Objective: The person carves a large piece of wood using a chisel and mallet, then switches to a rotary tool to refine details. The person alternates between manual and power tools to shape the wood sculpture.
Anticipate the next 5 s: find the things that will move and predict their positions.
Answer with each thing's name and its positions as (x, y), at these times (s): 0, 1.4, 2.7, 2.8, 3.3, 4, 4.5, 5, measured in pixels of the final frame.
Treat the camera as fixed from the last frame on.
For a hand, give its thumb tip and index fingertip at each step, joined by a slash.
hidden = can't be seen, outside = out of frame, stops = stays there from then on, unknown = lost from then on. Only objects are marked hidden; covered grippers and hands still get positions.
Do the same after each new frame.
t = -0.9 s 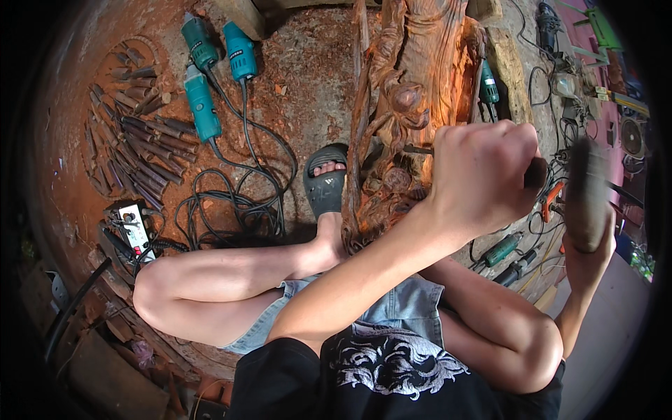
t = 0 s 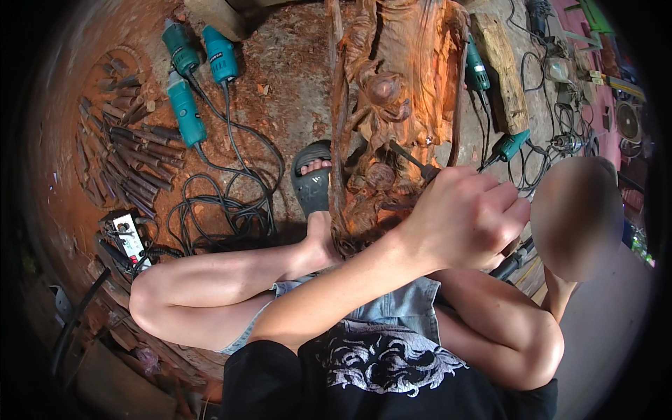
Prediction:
metal carving chisel: (441, 181) (424, 196) (398, 181) (397, 181) (393, 239) (443, 192) (464, 172) (452, 172)
wooden club mallet: (576, 220) (537, 256) (507, 223) (507, 223) (519, 269) (523, 225) (558, 191) (612, 204)
left hand: (504, 221)/(507, 216) (486, 240)/(470, 247) (404, 274)/(367, 261) (401, 269)/(367, 258) (417, 228)/(393, 228) (489, 272)/(476, 266) (524, 201)/(521, 183) (525, 176)/(502, 191)
right hand: (556, 233)/(578, 209) (508, 256)/(527, 245) (501, 254)/(516, 214) (503, 253)/(518, 214) (525, 294)/(557, 252) (523, 261)/(554, 218) (524, 235)/(554, 204) (557, 233)/(579, 212)

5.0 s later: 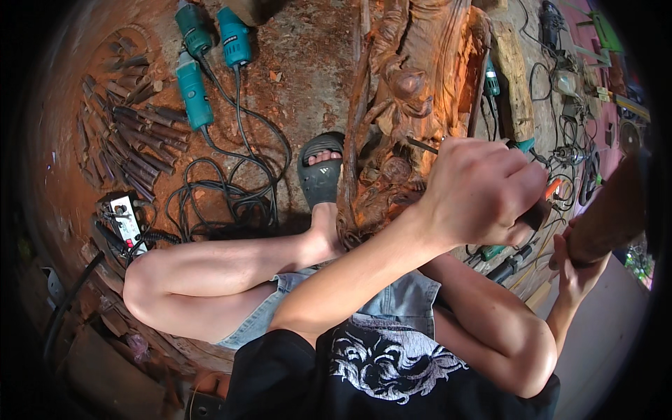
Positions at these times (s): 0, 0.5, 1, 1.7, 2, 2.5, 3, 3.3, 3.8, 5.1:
metal carving chisel: (467, 171) (471, 153) (468, 180) (473, 145) (462, 156) (384, 185) (421, 168) (419, 167) (423, 170) (425, 200)
wooden club mallet: (611, 215) (622, 225) (607, 200) (608, 193) (577, 199) (565, 201) (519, 208) (520, 209) (518, 214) (504, 294)
left hand: (535, 180)/(514, 193) (528, 155)/(517, 164) (532, 187)/(523, 195) (532, 136)/(507, 154) (527, 149)/(511, 163) (414, 224)/(409, 196) (429, 265)/(394, 242) (423, 238)/(389, 245) (433, 248)/(397, 245) (443, 242)/(415, 239)
right hand: (556, 239)/(579, 221) (577, 232)/(600, 209) (576, 223)/(599, 209) (580, 224)/(606, 192) (586, 230)/(612, 209) (522, 250)/(548, 211) (475, 283)/(491, 224) (485, 284)/(499, 222) (493, 295)/(510, 225) (516, 252)/(526, 262)

